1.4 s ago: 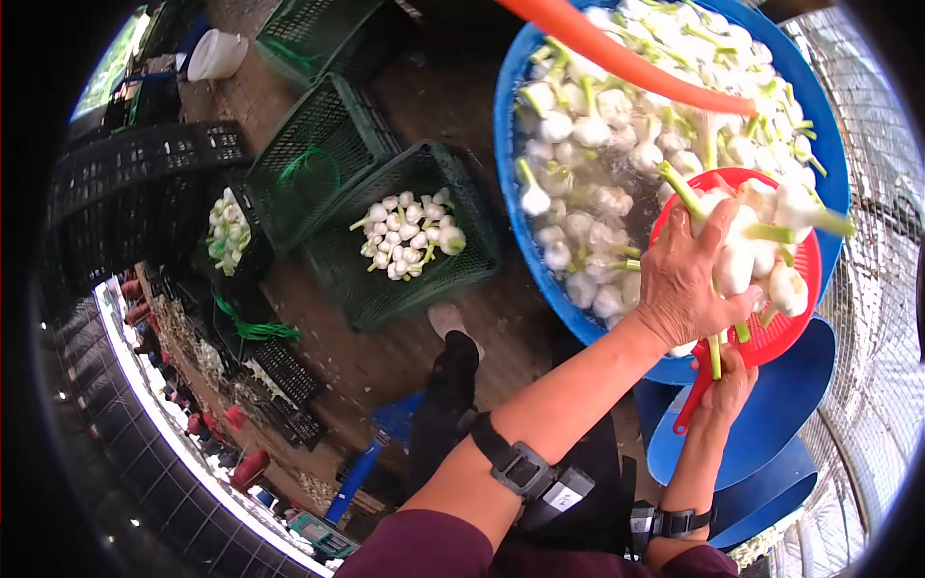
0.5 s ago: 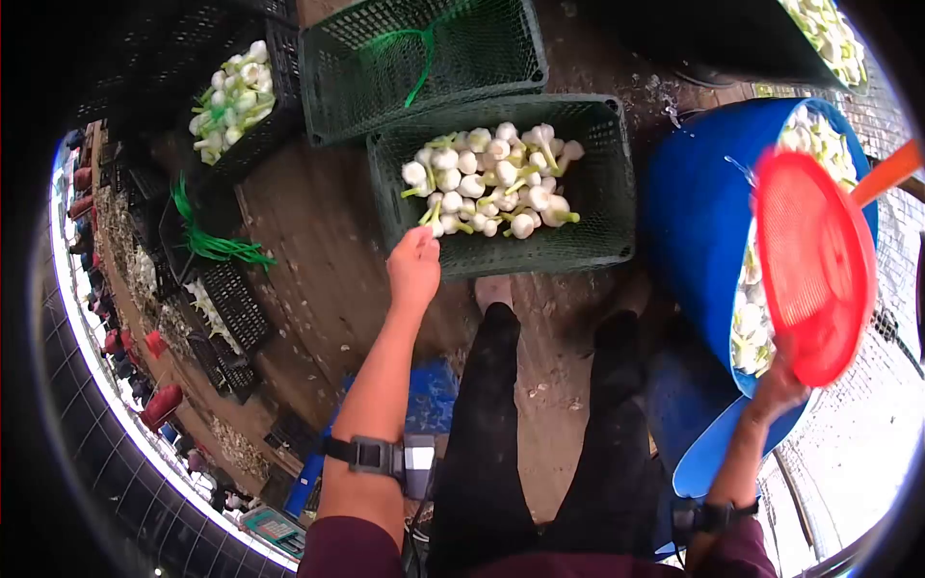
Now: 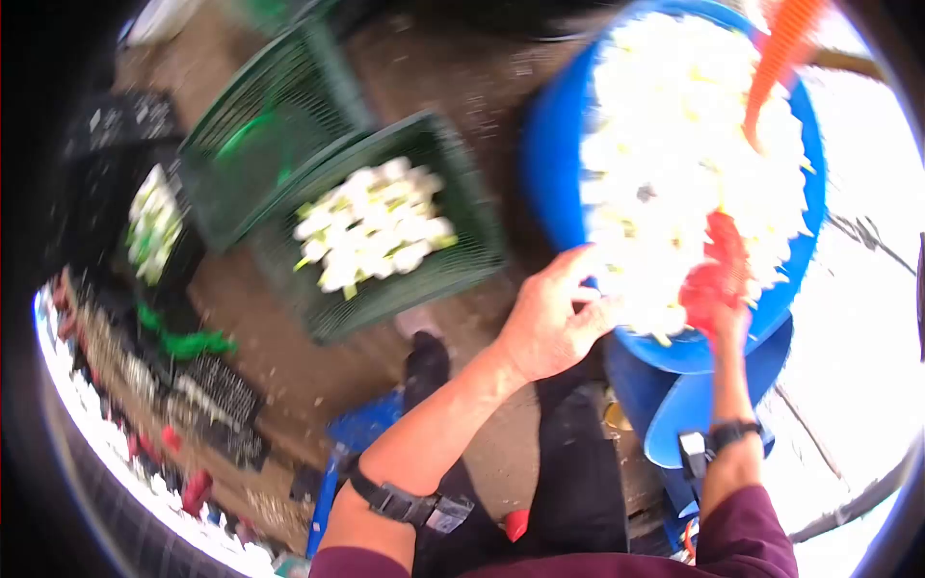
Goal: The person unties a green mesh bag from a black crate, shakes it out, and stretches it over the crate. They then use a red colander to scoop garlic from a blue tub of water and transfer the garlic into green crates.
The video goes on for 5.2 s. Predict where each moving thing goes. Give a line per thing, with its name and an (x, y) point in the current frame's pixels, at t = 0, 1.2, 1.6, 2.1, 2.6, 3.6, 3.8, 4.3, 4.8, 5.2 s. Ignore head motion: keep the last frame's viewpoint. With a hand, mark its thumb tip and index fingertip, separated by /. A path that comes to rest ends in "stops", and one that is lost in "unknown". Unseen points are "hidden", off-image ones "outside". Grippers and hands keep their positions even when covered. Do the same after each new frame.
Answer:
red colander: (717, 275) (755, 280) (622, 206) (186, 98) (746, 231) (703, 234) (719, 235) (726, 289) (192, 79) outside
scoop of garlic bulbs: hidden (673, 261) (590, 205) (274, 127) (274, 136) (274, 136) (274, 136) (274, 136) hidden hidden
scoop of garlic bulbs: hidden hidden hidden hidden hidden (588, 225) (632, 237) (712, 285) (273, 134) (219, 166)
left hand: (617, 304)/(610, 251) (709, 256)/(718, 200) (375, 280)/(293, 185) (223, 318)/(205, 304) (366, 356)/(354, 328) (686, 181)/(653, 145) (722, 221)/(706, 181) (768, 276)/(730, 197) (149, 226)/(122, 209) (274, 353)/(264, 339)
right hand: (712, 298)/(714, 287) (732, 333)/(728, 319) (605, 351)/(619, 309) (228, 109)/(205, 66) (769, 322)/(790, 298) (682, 260)/(679, 251) (716, 278)/(712, 267) (719, 365)/(721, 342) (232, 118)/(226, 61) (362, 57)/(385, 21)

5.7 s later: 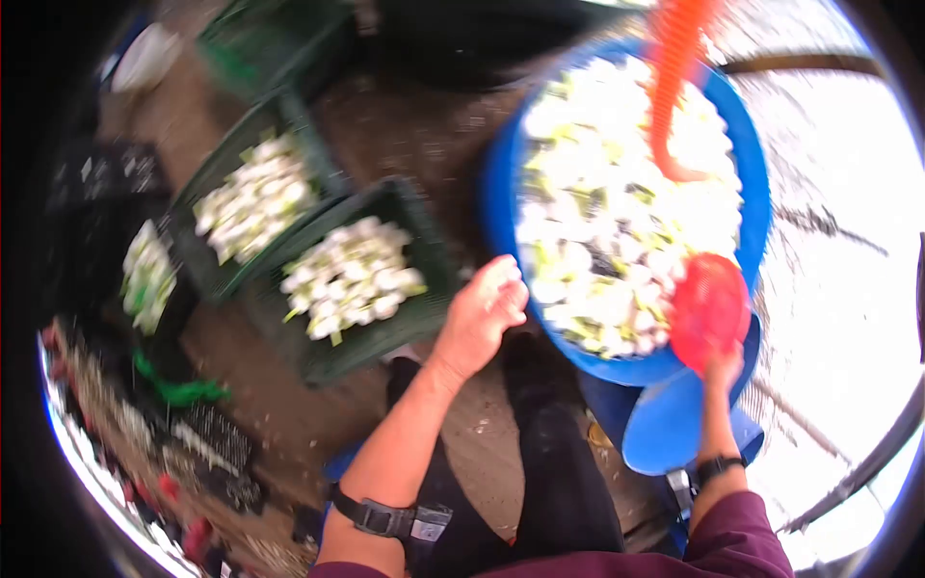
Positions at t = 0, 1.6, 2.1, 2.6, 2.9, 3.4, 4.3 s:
red colander: (710, 311) (659, 288) (489, 262) (668, 298) (637, 278) (637, 263) (631, 273)
garlic bulb: hidden hidden hidden (470, 273) (466, 269) (485, 295) hidden
scoop of garlic bulbs: hidden (627, 318) (313, 308) hidden hidden hidden hidden
left hand: (516, 286)/(518, 266) (599, 307)/(553, 233) (316, 394)/(302, 378) (508, 305)/(495, 287) (478, 268)/(461, 262) (489, 302)/(481, 291) (299, 362)/(296, 357)
right hand: (719, 342)/(725, 336) (642, 383)/(650, 353) (526, 342)/(550, 329) (689, 333)/(693, 322) (652, 305)/(652, 300) (634, 295)/(634, 293) (622, 287)/(629, 283)

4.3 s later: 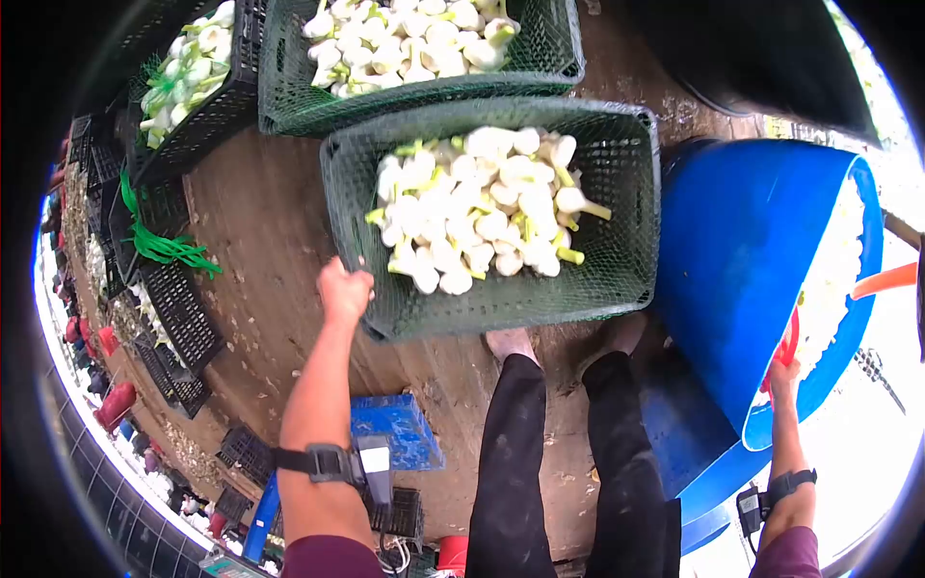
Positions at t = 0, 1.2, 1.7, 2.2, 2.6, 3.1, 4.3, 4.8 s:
red colander: (785, 344) (803, 399) (786, 404) (795, 349) (780, 299) (801, 396) hidden hidden
green plastic crate: (491, 217) (370, 233) stops
scoop of garlic bulbs: hidden hidden hidden hidden (635, 226) (684, 357) outside outside
left hand: (363, 275)/(361, 264) (440, 454)/(427, 418) (845, 194)/(825, 168) (823, 218)/(802, 152) (827, 242)/(810, 215) (847, 360)/(846, 344) unknown
right hand: (776, 354)/(775, 352) (804, 431)/(807, 426) (778, 442)/(787, 435) (790, 375)/(797, 371) (773, 320)/(765, 316) (795, 415)/(789, 406) unknown

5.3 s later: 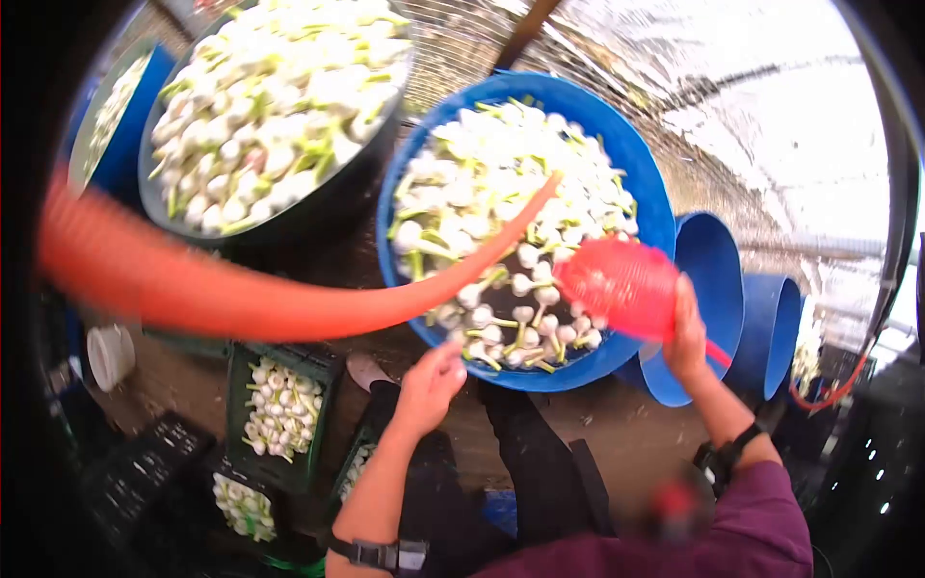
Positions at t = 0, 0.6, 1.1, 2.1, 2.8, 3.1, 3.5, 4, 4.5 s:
red colander: (622, 289) (560, 231) (551, 259) (430, 403) (125, 279) (113, 290) (251, 61) (281, 87) (322, 112)
scoop of garlic bulbs: hidden hidden (509, 289) (474, 396) (147, 335) (141, 362) hidden hidden hidden
left hand: (460, 375)/(457, 352) (440, 242)/(414, 246) (505, 249)/(489, 241) (394, 413)/(372, 392) (222, 459)/(214, 458) (343, 514)/(340, 515) (249, 450)/(250, 447) (174, 155)/(144, 169) (190, 135)/(186, 162)
right hand: (675, 315)/(681, 282) (584, 251)/(583, 236) (550, 297)/(546, 286) (491, 439)/(495, 408) (139, 284)/(130, 254) (128, 281)/(103, 270) (269, 44)/(267, 20) (300, 83)/(310, 55) (327, 129)/(337, 128)

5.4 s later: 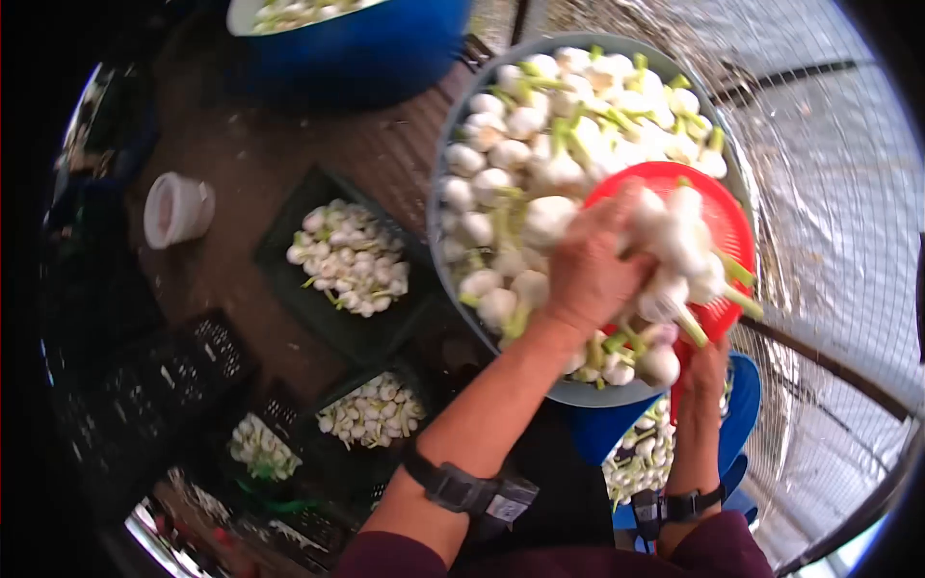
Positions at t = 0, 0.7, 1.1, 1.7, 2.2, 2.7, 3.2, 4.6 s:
red colander: (687, 246) (314, 201) (698, 326) (639, 278) (653, 313) (688, 307) (413, 253) (640, 281)
scoop of garlic bulbs: (665, 260) (275, 301) (296, 289) hidden hidden hidden hidden hidden
scoop of garlic bulbs: hidden hidden hidden (569, 274) (594, 288) (645, 282) (366, 258) (399, 270)
left hand: (644, 252)/(636, 183) (308, 352)/(311, 345) (390, 402)/(401, 383) (540, 239)/(477, 246) (589, 270)/(568, 244) (607, 250)/(593, 222) (288, 299)/(290, 276) (558, 243)/(501, 232)
right hand: (689, 322)/(692, 300) (378, 265)/(373, 231) (720, 378)/(746, 337) (631, 318)/(633, 313) (642, 327)/(645, 316) (669, 355)/(666, 340) (439, 320)/(454, 291) (630, 305)/(633, 296)

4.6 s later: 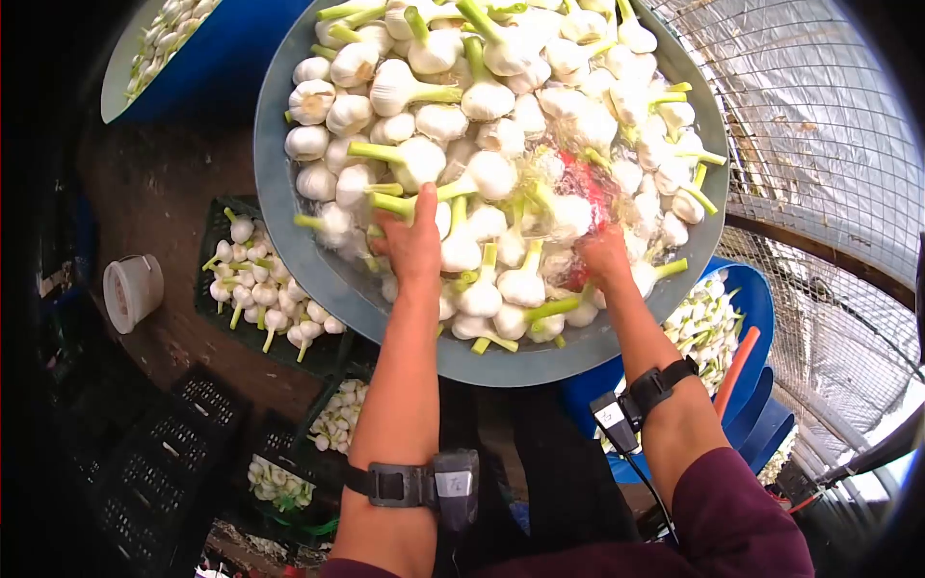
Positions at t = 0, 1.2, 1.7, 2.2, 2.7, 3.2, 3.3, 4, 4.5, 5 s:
red colander: (585, 202) (578, 231) (202, 264) (228, 286) (645, 206) (625, 194) (623, 193) (585, 223) (558, 203) (584, 191)
scoop of garlic bulbs: (499, 231) (435, 299) (195, 309) (212, 340) hidden hidden hidden hidden hidden hidden
scoop of garlic bulbs: hidden hidden hidden hidden hidden hidden hidden hidden (492, 231) (521, 207)
left hand: (436, 190)/(380, 200) (478, 325)/(329, 226) (207, 337)/(175, 346) (365, 428)/(357, 418) (385, 378)/(379, 371) (391, 325)/(387, 324) (400, 333)/(398, 334) (427, 262)/(374, 224) (435, 201)/(368, 210) (512, 226)/(451, 159)
right hand: (580, 234)/(581, 223) (603, 354)/(603, 309) (239, 297)/(226, 252) (264, 310)/(238, 271) (705, 300)/(722, 257) (588, 258)/(607, 230) (620, 230)/(625, 217) (597, 261)/(591, 248) (538, 246)/(544, 239) (593, 250)/(583, 228)

